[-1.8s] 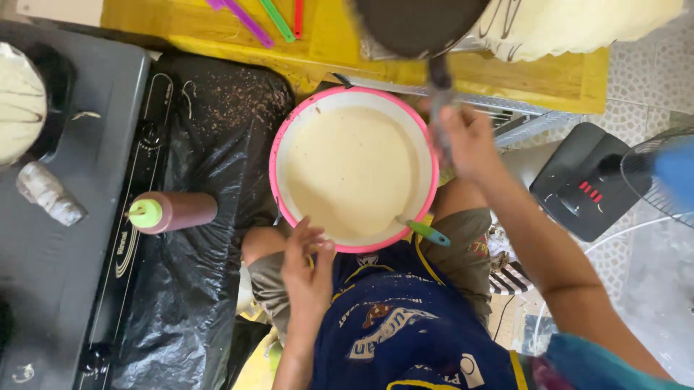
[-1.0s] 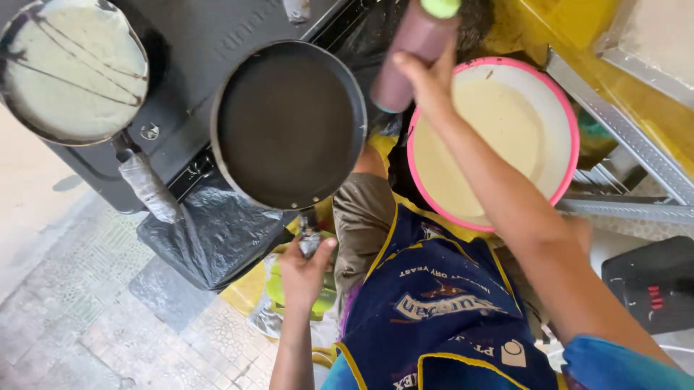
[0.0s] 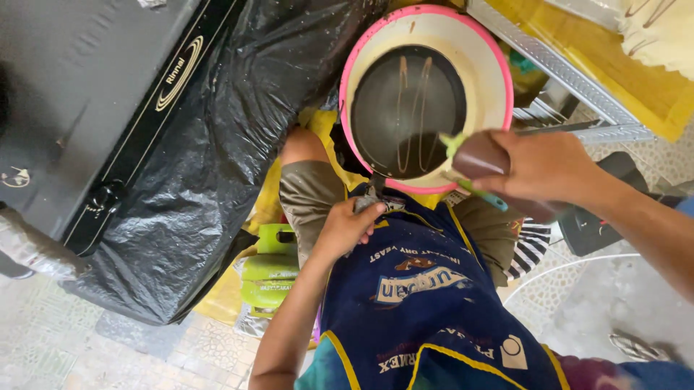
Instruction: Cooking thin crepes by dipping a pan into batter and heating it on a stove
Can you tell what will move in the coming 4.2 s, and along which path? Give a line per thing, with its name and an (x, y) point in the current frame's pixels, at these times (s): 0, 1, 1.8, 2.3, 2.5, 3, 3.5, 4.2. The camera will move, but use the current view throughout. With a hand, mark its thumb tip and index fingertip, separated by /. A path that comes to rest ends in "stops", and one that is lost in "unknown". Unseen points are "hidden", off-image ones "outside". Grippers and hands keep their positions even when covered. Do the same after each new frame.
black crepe pan with wrapped handle: (408, 112) (378, 105) (403, 78) (383, 57) (395, 69) (450, 82) (454, 107) (428, 93)
chocolate squeeze bottle with green cap: (504, 171) (242, 69) stops
ladle with green handle: (483, 195) (466, 176) (523, 125) (514, 79) (515, 77) (502, 124) (525, 110) (523, 124)
left hand: (381, 205)/(369, 218) (357, 200)/(334, 214) (374, 146)/(353, 164) (369, 130)/(366, 154) (381, 154)/(386, 173) (426, 140)/(421, 164) (424, 177)/(411, 191) (404, 168)/(379, 181)
right hand: (473, 179)/(488, 129) (482, 182)/(483, 180) (575, 176)/(564, 135) (558, 140)/(555, 100) (566, 142)/(560, 103) (544, 170)/(541, 143) (545, 170)/(558, 141) (557, 183)/(565, 156)

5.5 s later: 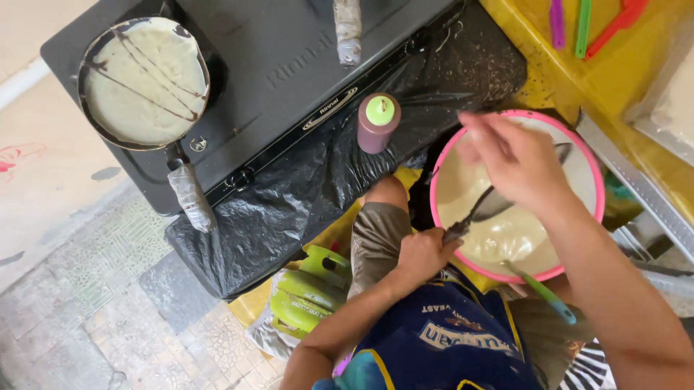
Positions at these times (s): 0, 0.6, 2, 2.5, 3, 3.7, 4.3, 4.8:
black crepe pan with wrapped handle: (510, 190) (487, 32) outside (377, 49) stops
black crepe pan with wrapped handle: (347, 28) outside outside outside outside (284, 78) (428, 186) (540, 228)
chocolate squeeze bottle with green cap: (377, 122) (377, 122) (377, 122) (377, 122) (377, 122) (377, 122) (528, 196) (608, 293)
left hand: (460, 246)/(439, 245) (448, 113)/(441, 138) (312, 17)/(329, 42) (258, 121)/(271, 86) (432, 170)/(395, 146) (374, 259)/(366, 241) (399, 266)/(387, 279) (483, 282)/(466, 291)
right hand: (472, 131)/(460, 124) outside outside outside outside (429, 169)/(432, 156) (499, 218)/(523, 155) (581, 303)/(600, 260)

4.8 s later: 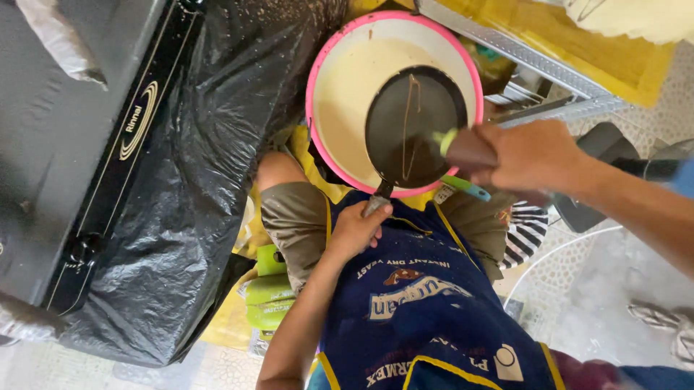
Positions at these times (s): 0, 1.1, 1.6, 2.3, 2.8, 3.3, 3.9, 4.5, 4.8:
black crepe pan with wrapped handle: (416, 127) (230, 118) (411, 108) (406, 107) (372, 104) (382, 92) (407, 62) (392, 55) (434, 53)
chocolate squeeze bottle with green cap: (488, 160) hidden (219, 75) stops
ladle with green handle: (462, 186) (462, 186) (462, 186) (462, 186) (443, 160) (508, 120) (482, 95) (501, 83) (481, 114)
left hand: (390, 207)/(381, 222) (284, 244)/(284, 259) (384, 220)/(376, 230) (378, 205)/(365, 217) (346, 193)/(319, 190) (335, 168)/(309, 175) (372, 131)/(365, 152) (380, 157)/(385, 166) (403, 136)/(405, 154)
right hand: (470, 182)/(474, 131) (340, 49)/(324, 46) (540, 139)/(538, 127) (542, 194)/(543, 203) (466, 165)/(463, 169) (572, 147)/(561, 138) (533, 141)/(540, 114) (557, 138)/(557, 114) (527, 165)/(532, 139)

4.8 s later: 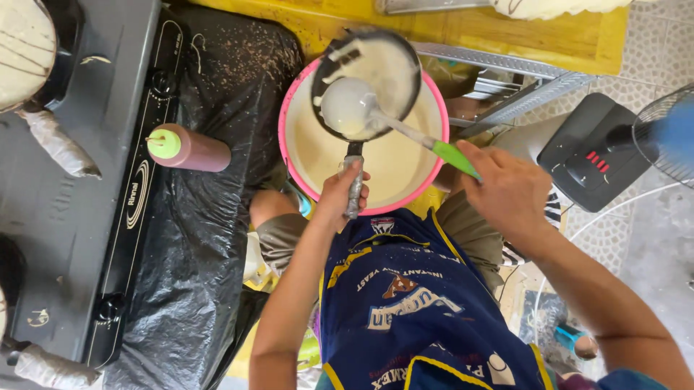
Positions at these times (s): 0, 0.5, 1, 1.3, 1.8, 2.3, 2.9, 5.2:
black crepe pan with wrapped handle: (367, 86) (396, 119) (394, 119) (347, 121) (357, 143) (330, 143) (297, 165) outside
ladle with green handle: (410, 132) (430, 111) (446, 105) (447, 135) (424, 180) (423, 190) (433, 193) (433, 193)
left hand: (358, 162)/(367, 177) (370, 192)/(366, 205) (367, 197)/(368, 208) (324, 198)/(303, 204) (312, 211)/(300, 204) (310, 207)/(303, 217) (271, 228)/(269, 230) (310, 284)/(306, 276)
right hand: (466, 169)/(460, 146) (476, 155)/(477, 130) (488, 155)/(493, 129) (485, 169)/(488, 150) (451, 192)/(445, 182) (418, 200)/(437, 183) (70, 365)/(101, 330) unknown

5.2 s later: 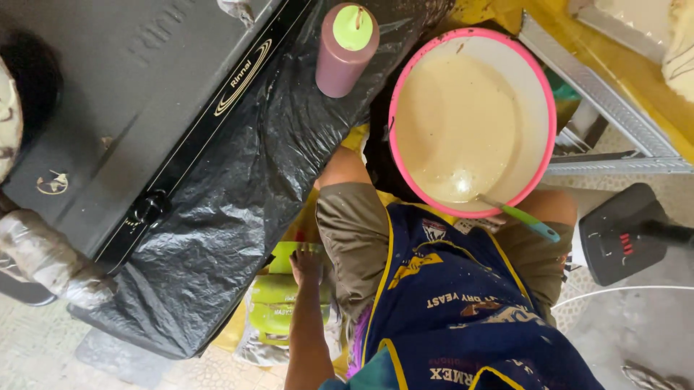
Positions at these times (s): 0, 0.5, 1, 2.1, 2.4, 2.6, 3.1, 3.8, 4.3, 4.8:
black crepe pan with wrapped handle: hidden hidden outside (674, 84) outside outside outside outside (73, 232) (480, 162)
chocolate squeeze bottle with green cap: (346, 50) (346, 50) (346, 50) (346, 50) (346, 50) (346, 50) (346, 50) (346, 50) (337, 43) (556, 164)
green gas cylinder: (284, 295) (280, 297) (276, 322) (289, 322) (296, 325) (309, 333) stops
left hand: (319, 260)/(315, 249) (320, 248)/(318, 244) (304, 282)/(300, 275) (299, 360)/(300, 352) (309, 344)/(308, 345) (294, 330)/(301, 310) (380, 225)/(359, 225) (591, 196)/(555, 148) (307, 332)/(303, 338) (450, 255)/(432, 266)

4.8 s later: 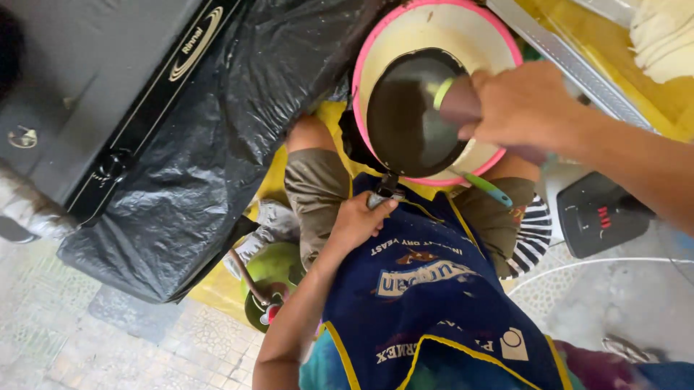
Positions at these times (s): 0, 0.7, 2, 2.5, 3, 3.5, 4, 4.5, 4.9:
black crepe pan with wrapped handle: (421, 113) (403, 88) (414, 90) (447, 77) (427, 43) (461, 28) (488, 85) (497, 90) (490, 86)
chocolate squeeze bottle with green cap: (483, 110) (524, 87) (258, 38) stops
ladle with green handle: (483, 186) (483, 186) (530, 130) (533, 117) (549, 48) (527, 98) (530, 90) (550, 78) (523, 98)
left hand: (394, 201)/(379, 213) (382, 197)/(370, 212) (374, 168)/(345, 175) (401, 136)/(386, 151) (392, 125)/(389, 145) (435, 131)/(429, 147) (447, 157)/(430, 169) (446, 174)/(436, 184) (443, 168)/(430, 181)
right hand: (460, 134)/(491, 91) (492, 84)/(520, 45) (565, 151)/(565, 151) (593, 165)/(591, 131) (580, 125)/(595, 84) (581, 165)/(579, 131) (559, 155)/(570, 125) (567, 155)/(584, 118) (555, 158)/(564, 129)

